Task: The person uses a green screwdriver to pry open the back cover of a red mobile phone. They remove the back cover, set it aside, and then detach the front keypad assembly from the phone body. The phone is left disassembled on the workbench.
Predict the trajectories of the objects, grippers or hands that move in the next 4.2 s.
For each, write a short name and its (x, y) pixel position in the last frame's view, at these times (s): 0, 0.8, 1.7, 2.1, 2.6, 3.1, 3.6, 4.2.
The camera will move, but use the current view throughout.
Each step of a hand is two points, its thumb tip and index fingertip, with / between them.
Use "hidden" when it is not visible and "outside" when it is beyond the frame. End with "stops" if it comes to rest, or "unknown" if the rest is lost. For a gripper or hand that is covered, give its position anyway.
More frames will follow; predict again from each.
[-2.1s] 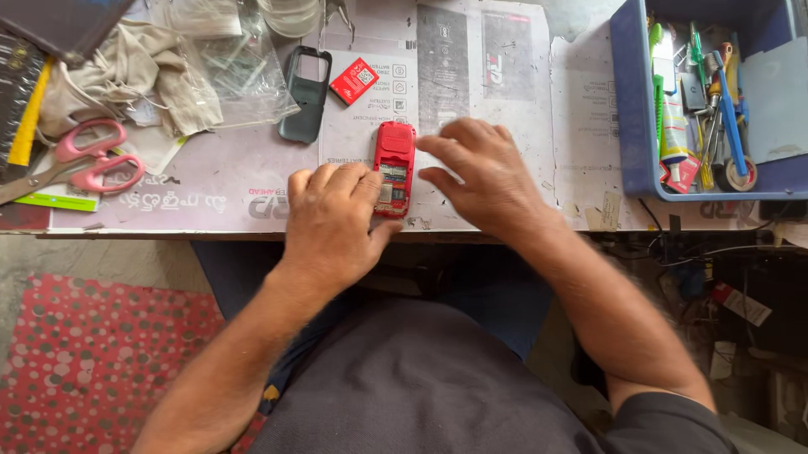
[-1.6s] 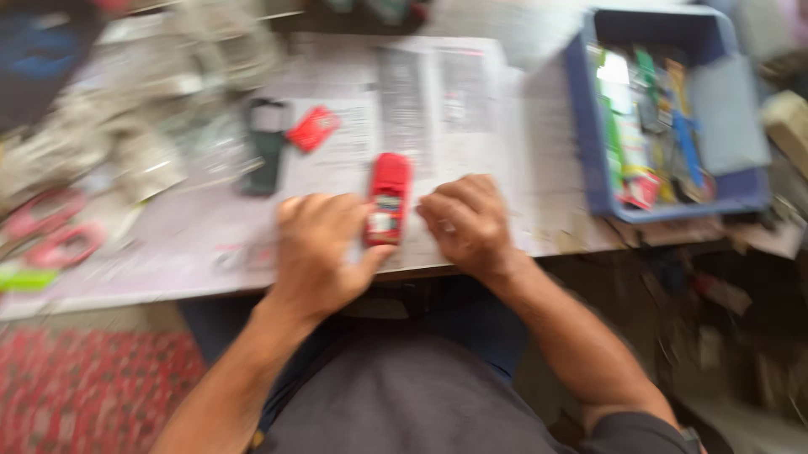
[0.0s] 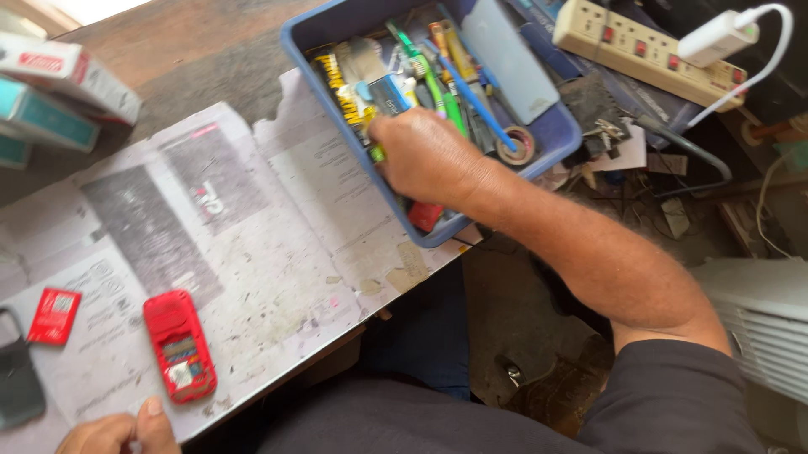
red mobile phone: (179, 347) (149, 384) (169, 365) (168, 364) (149, 379) (161, 383) (160, 384) (173, 362)
green screwdriver: (376, 149) (259, 289) (207, 278) (208, 280) (209, 279) (218, 278) (192, 281) (212, 259)
right hand: (387, 157)/(384, 145) (274, 278)/(264, 272) (206, 279)/(201, 247) (208, 282)/(210, 250) (206, 281)/(196, 250) (201, 273)/(203, 260) (184, 280)/(187, 267) (204, 254)/(208, 237)

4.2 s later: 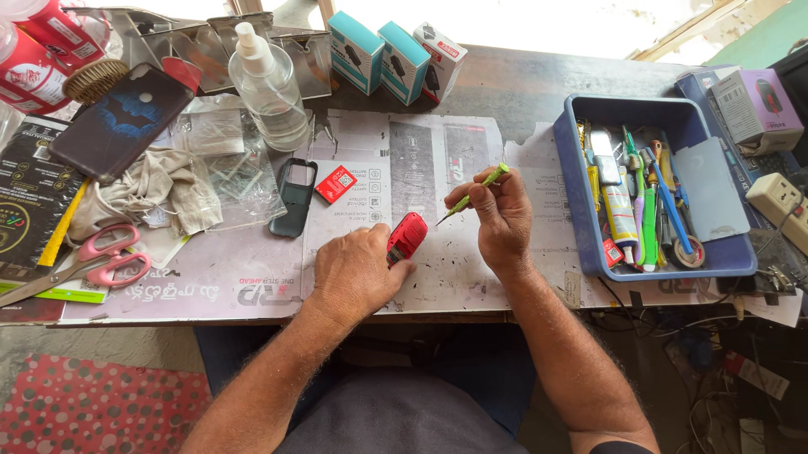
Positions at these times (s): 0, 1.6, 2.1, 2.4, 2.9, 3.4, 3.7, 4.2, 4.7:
green screwdriver: (473, 194) (471, 192) (468, 195) (467, 202) (462, 206) (463, 209) (462, 210) (465, 204) (470, 201)
left hand: (414, 270)/(380, 251) outside (277, 428)/(302, 391) (308, 403)/(316, 389) (406, 276)/(372, 234) (294, 266)/(288, 257) (345, 263)/(338, 248) (342, 256)/(343, 261) (328, 256)/(317, 258)
right hand: (477, 187)/(477, 181) (471, 185)/(473, 183) (467, 190)/(470, 188) (467, 192)/(470, 189) (462, 208)/(475, 189) (463, 208)/(476, 195) (460, 207)/(474, 196) (463, 205)/(476, 188) (471, 200)/(482, 185)

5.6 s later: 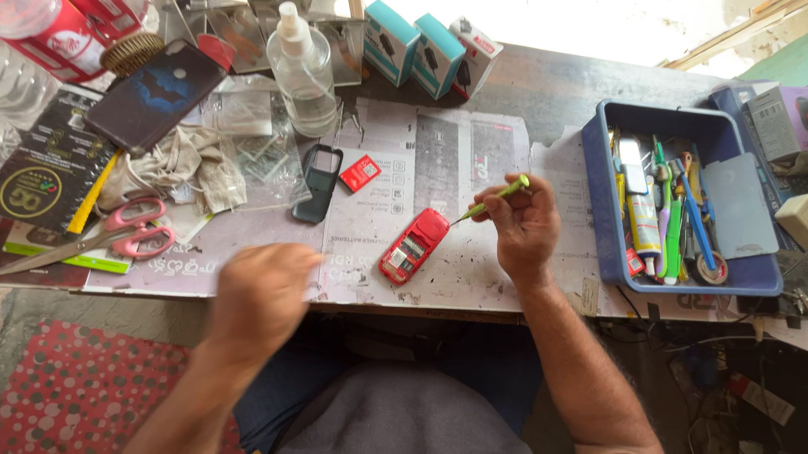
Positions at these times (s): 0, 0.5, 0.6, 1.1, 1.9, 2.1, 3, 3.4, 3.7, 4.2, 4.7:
green screwdriver: (491, 201) (483, 203) (481, 210) (483, 210) (473, 227) (474, 227) (501, 213) (492, 217) (482, 210) (437, 216) (431, 222)
left hand: (314, 260)/(308, 264) (427, 274)/(407, 228) (432, 270)/(406, 227) (428, 282)/(399, 230) (417, 267)/(397, 236) (417, 263)/(398, 232) (407, 261)/(390, 231) (409, 260)/(391, 235) (414, 264)/(390, 239) (411, 270)/(391, 239) (405, 272)/(386, 245)
right hand: (491, 200)/(508, 179) (482, 204)/(506, 169) (480, 211)/(505, 177) (481, 212)/(509, 188) (467, 234)/(498, 204) (467, 240)/(497, 203) (502, 215)/(536, 195) (495, 219)/(526, 201) (483, 215)/(516, 190) (435, 228)/(456, 192) (433, 232)/(454, 199)

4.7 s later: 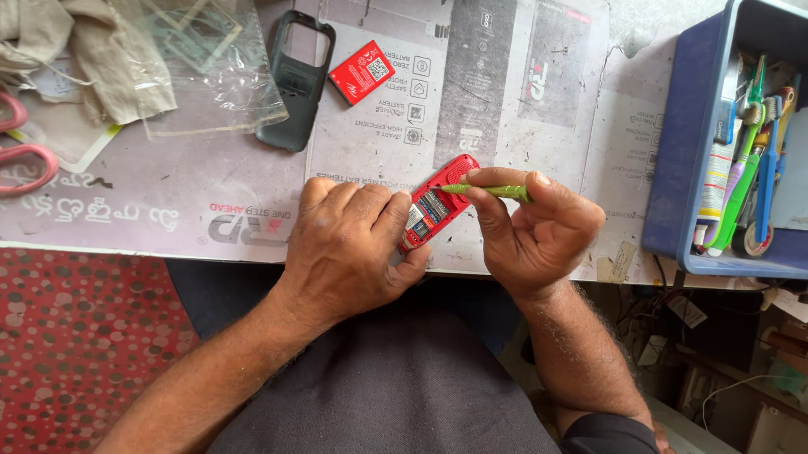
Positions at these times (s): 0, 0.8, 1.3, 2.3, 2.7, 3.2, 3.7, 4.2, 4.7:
red mobile phone: (437, 203) (440, 213) (447, 206) (436, 216) (436, 215) (434, 215) (443, 219) (439, 215) (437, 215)
green screwdriver: (481, 190) (452, 205) (457, 190) (457, 190) (461, 190) (456, 192) (467, 193) stops
left hand: (424, 245)/(403, 204) (423, 254)/(403, 220) (427, 249)/(400, 223) (424, 247)/(405, 209) (425, 250)/(407, 204) (428, 250)/(406, 205) (429, 252)/(414, 212) (425, 250)/(411, 200) (428, 249)/(412, 198)
right hand: (478, 200)/(532, 167) (454, 198)/(474, 185) (468, 191)/(470, 168) (465, 191)/(464, 168) (471, 195)/(474, 172) (459, 202)/(463, 177) (458, 202)/(459, 180) (472, 200)/(469, 181) (470, 198)/(469, 175)

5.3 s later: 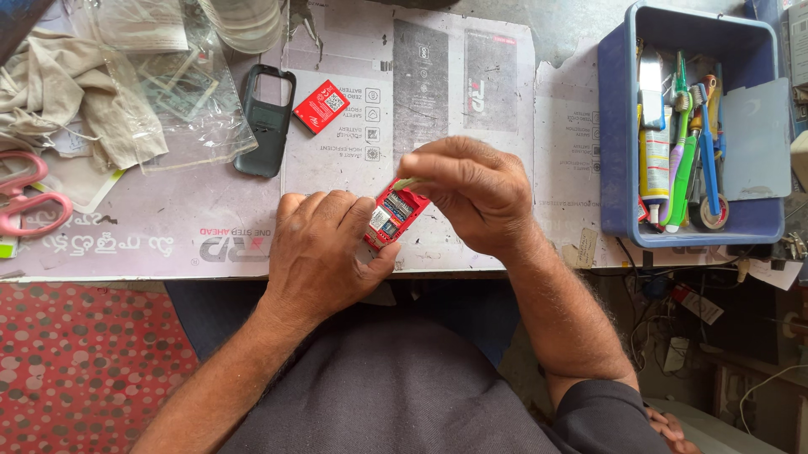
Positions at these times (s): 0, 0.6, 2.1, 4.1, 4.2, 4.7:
green screwdriver: (407, 182) (405, 178) (471, 112) (470, 89) (469, 90) (482, 90)
left hand: (398, 247)/(370, 203) (400, 249)/(371, 204) (93, 104)/(35, 46) outside (109, 81)/(60, 53) (267, 152)/(198, 99)
right hand: (410, 188)/(402, 164) (414, 179)/(409, 159) (471, 101)/(480, 64) (467, 103)/(478, 63) (467, 103)/(474, 71) (482, 99)/(487, 72)

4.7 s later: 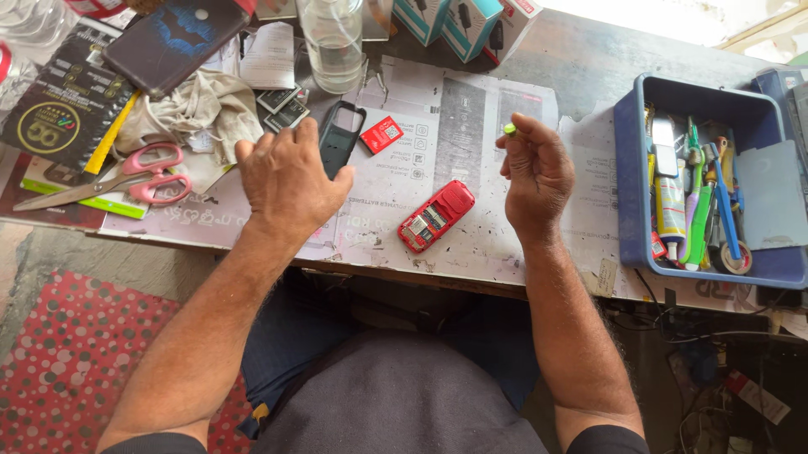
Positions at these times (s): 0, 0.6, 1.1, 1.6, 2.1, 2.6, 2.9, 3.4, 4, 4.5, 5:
red mobile phone: (436, 216) (436, 216) (436, 216) (436, 216) (436, 216) (441, 217) (445, 213) (413, 235) (389, 234) (395, 230) (422, 223)
green screwdriver: (510, 134) (383, 129) (355, 133) (396, 117) (525, 172) (549, 184) (557, 190) (554, 185) stops
red phone battery: (381, 135) (378, 135) (346, 140) (334, 150) stops
black phone back cover: (338, 139) (321, 167) stops
left hand: (345, 172)/(307, 131) (333, 197)/(294, 153) (337, 197)/(296, 155) (334, 194)/(294, 151) (424, 258)/(416, 205) (453, 242)/(430, 184) (456, 220)/(433, 207) (422, 230)/(428, 221) (385, 208)/(400, 224) (390, 199)/(403, 219) (417, 187)/(429, 206)
right hand: (510, 140)/(514, 121) (369, 150)/(383, 125) (341, 156)/(344, 124) (384, 130)/(391, 118) (517, 173)/(518, 165) (553, 181)/(553, 175) (560, 190)/(556, 183) (557, 184)/(553, 177) stops

